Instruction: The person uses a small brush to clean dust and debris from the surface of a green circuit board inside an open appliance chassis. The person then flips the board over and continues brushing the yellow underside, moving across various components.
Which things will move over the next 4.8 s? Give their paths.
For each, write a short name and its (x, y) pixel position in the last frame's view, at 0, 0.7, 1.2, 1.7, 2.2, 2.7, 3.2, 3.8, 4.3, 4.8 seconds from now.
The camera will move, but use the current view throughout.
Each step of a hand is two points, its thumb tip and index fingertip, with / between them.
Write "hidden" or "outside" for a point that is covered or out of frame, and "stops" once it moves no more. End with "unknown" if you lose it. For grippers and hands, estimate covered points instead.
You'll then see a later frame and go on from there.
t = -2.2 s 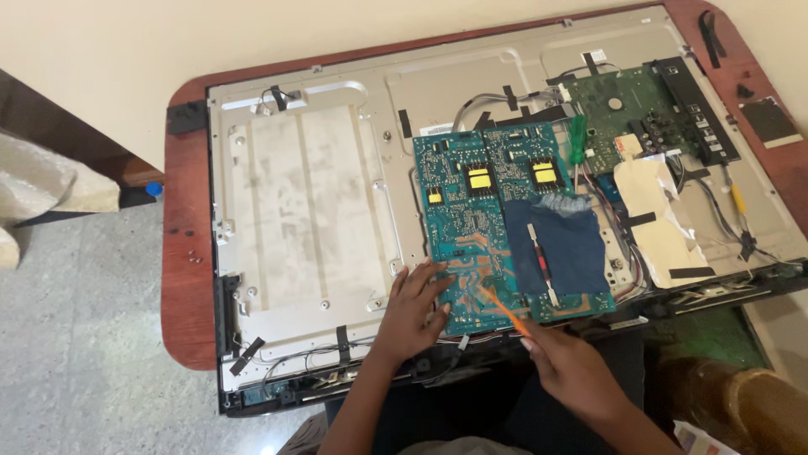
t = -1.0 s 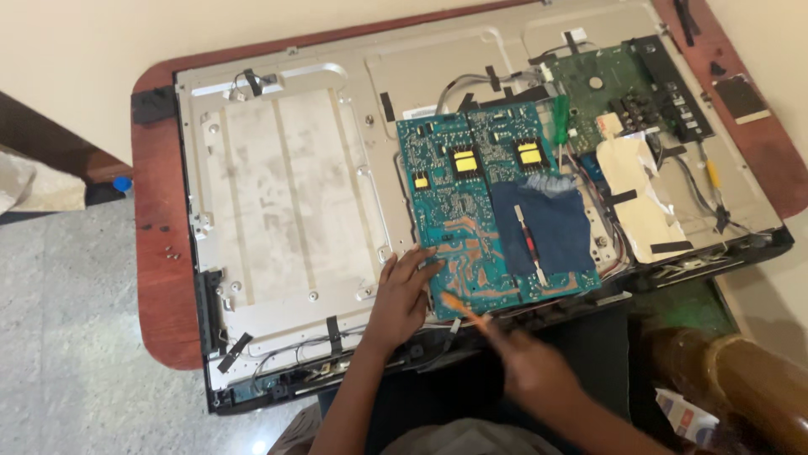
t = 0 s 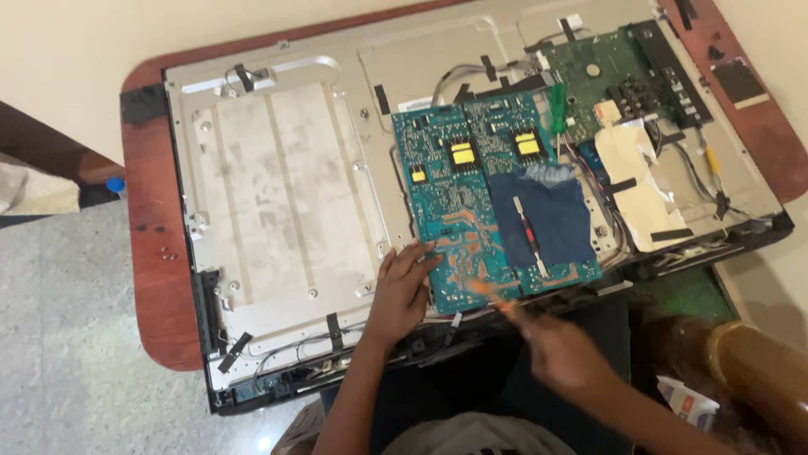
orange toothbrush: (511, 312) (569, 226) stops
metal scraper with red grip: (530, 236) (530, 236) (535, 241) (482, 320) (481, 318) (476, 315) (470, 303) (464, 299) (460, 300) (469, 300)
teal circuit board: (491, 203) (491, 203) (491, 203) (491, 203) (491, 203) (491, 203) (491, 203) (491, 203) (480, 191) (478, 197)
left hand: (418, 290)/(438, 259) (426, 286)/(436, 265) (428, 285)/(435, 264) (429, 286)/(435, 261) (428, 286)/(436, 261) (427, 280)/(434, 256) (440, 284)/(439, 251) (437, 281)/(440, 252) (438, 287)/(439, 255) (443, 298)/(444, 263)
right hand: (534, 350)/(507, 308) (564, 245)/(568, 222) (531, 252)/(539, 247) (490, 350)/(477, 308) (482, 342)/(474, 305) (482, 339)/(466, 293) (480, 328)/(463, 288) (471, 320)/(455, 285) (458, 323)/(453, 284) (466, 318)/(459, 278)

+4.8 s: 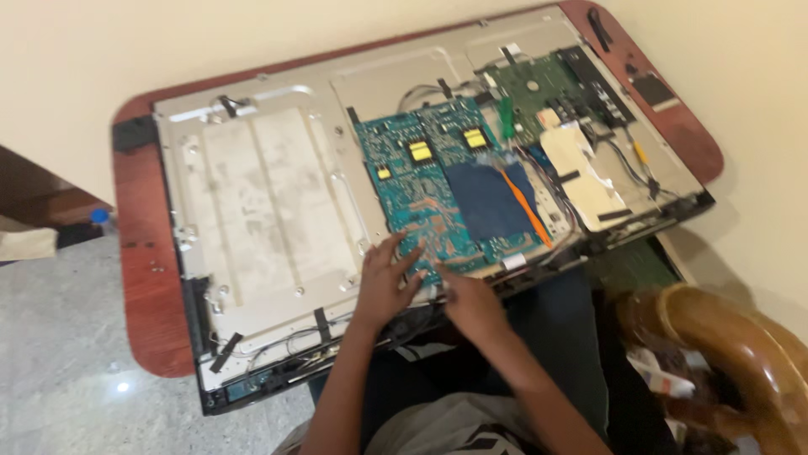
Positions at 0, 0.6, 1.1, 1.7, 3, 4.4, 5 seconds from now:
metal scraper with red grip: (447, 277) (461, 316) (438, 281) (458, 271) (467, 284) (457, 259) (456, 255)
left hand: (424, 275)/(422, 244) (462, 300)/(451, 286) (441, 285)/(433, 272) (461, 281)/(466, 289) (421, 261)/(419, 238) (425, 253)/(394, 226) (426, 257)/(396, 226)
right hand: (447, 294)/(437, 259) (464, 327)/(480, 284) (489, 292)/(474, 300) (495, 321)/(497, 352) (464, 281)/(465, 277) (448, 259)/(466, 259) (447, 257)/(459, 253)

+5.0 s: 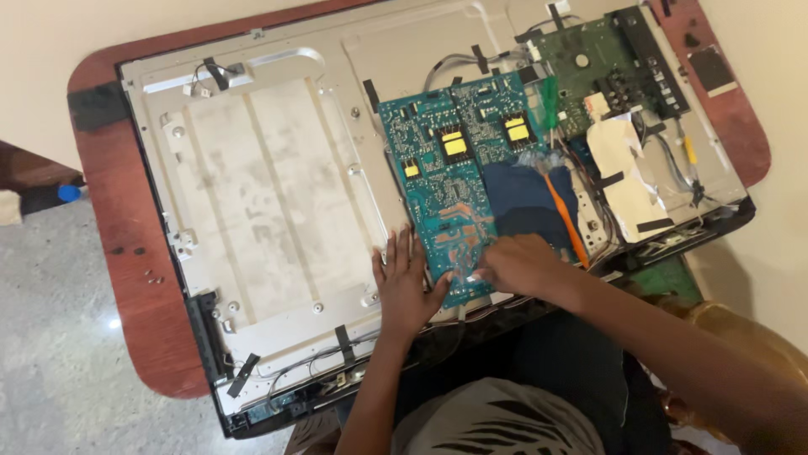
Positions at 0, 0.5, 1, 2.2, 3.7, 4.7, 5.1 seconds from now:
metal scraper with red grip: (480, 277) (477, 278) (471, 279) (476, 281) (477, 320) (466, 311) (465, 313)
left hand: (444, 276)/(410, 237) (447, 275)/(412, 236) (445, 274)/(413, 237) (445, 277)/(416, 241) (461, 304)/(444, 262) (476, 319)/(441, 249) (473, 319)/(444, 252)
right hand: (470, 280)/(482, 272) (471, 281)/(489, 273) (468, 283)/(488, 281) (470, 287)/(488, 285) (469, 299)/(467, 327) (465, 298)/(467, 321) (466, 300)/(470, 320)

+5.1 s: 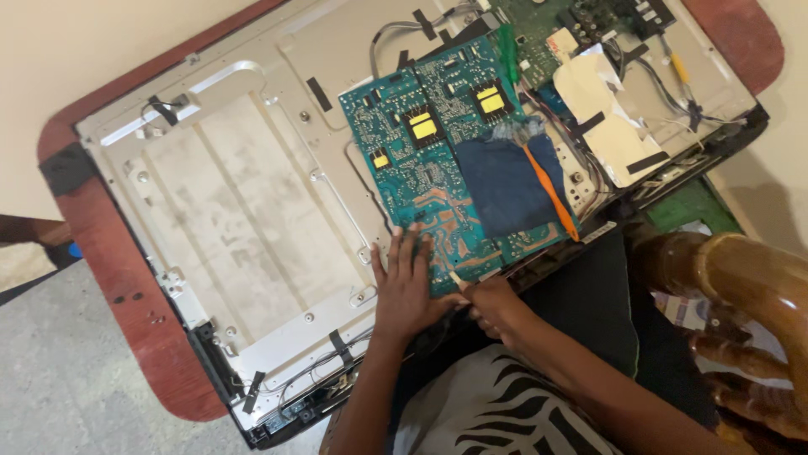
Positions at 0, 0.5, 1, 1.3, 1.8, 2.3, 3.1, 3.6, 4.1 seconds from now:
orange toothbrush: (552, 191) (552, 191) (552, 191) (552, 191) (552, 191) (552, 191) (552, 191) (534, 203) (483, 273)
metal scraper with red grip: (466, 289) (462, 281) (464, 290) (458, 286) (463, 290) (460, 290) (524, 249) (502, 247) (502, 247)
teal circuit board: (457, 171) (456, 171) (450, 175) (450, 174) (452, 174) (453, 181) (472, 203) (459, 213) (457, 209)
left hand: (467, 298)/(425, 235) (463, 297)/(439, 233) (460, 301)/(436, 236) (459, 298)/(433, 236) (459, 304)/(434, 239) (455, 299)/(435, 242) (405, 278)/(408, 260) (406, 291)/(398, 289) (401, 288)/(394, 292)
right hand: (461, 278)/(467, 298) (455, 278)/(459, 298) (458, 282)/(461, 295) (456, 284)/(458, 291) (456, 281)/(460, 295) (456, 287)/(456, 305) (517, 252)/(516, 228) (529, 218)/(546, 203) (506, 304)/(468, 280)

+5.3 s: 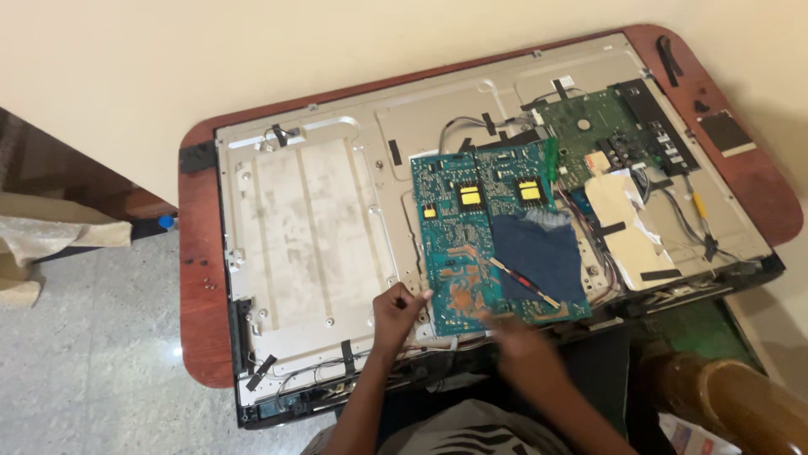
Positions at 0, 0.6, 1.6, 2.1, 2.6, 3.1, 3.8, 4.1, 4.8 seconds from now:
orange toothbrush: (495, 324) (487, 327) (494, 300) (497, 327) (460, 316) (399, 317) (405, 321) stops
metal scraper with red grip: (525, 283) (525, 283) (525, 283) (525, 283) (525, 283) (521, 285) (474, 333) (467, 326) (460, 307)
left hand: (429, 292)/(414, 308) (414, 287)/(417, 288) (416, 290)/(420, 285) (417, 290)/(422, 285) (428, 309)/(436, 309) (405, 326)/(388, 310) (467, 324)/(469, 322) (470, 328)/(464, 326) (451, 328)/(459, 303)
right hand: (510, 354)/(483, 318) (495, 336)/(478, 312) (498, 331)/(487, 301) (500, 346)/(488, 339) (461, 343)/(462, 308) (527, 293)/(534, 287) (477, 328)/(470, 323) (474, 339)/(467, 329) (531, 248)/(528, 236)

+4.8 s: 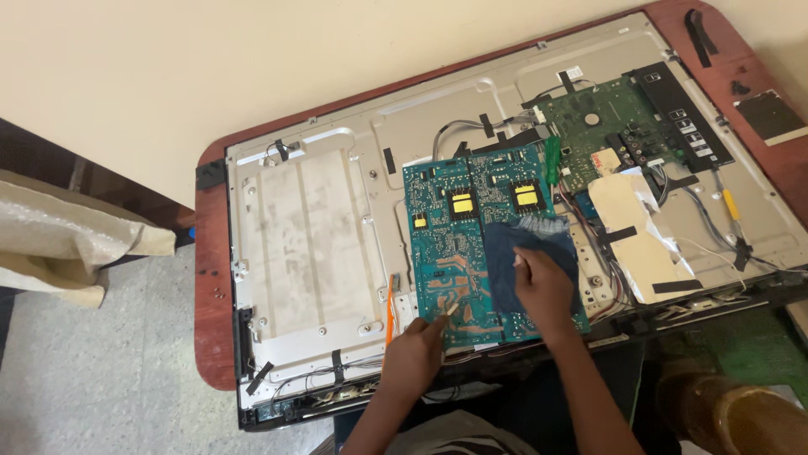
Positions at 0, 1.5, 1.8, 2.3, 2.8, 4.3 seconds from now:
metal scraper with red grip: (443, 321) (448, 282) (440, 282) (430, 284) (432, 280) (420, 285)
left hand: (435, 342)/(443, 316) (427, 291)/(450, 282) (421, 291)/(438, 284) (421, 288)/(438, 282) (420, 288)/(440, 283) (411, 293)/(430, 286)

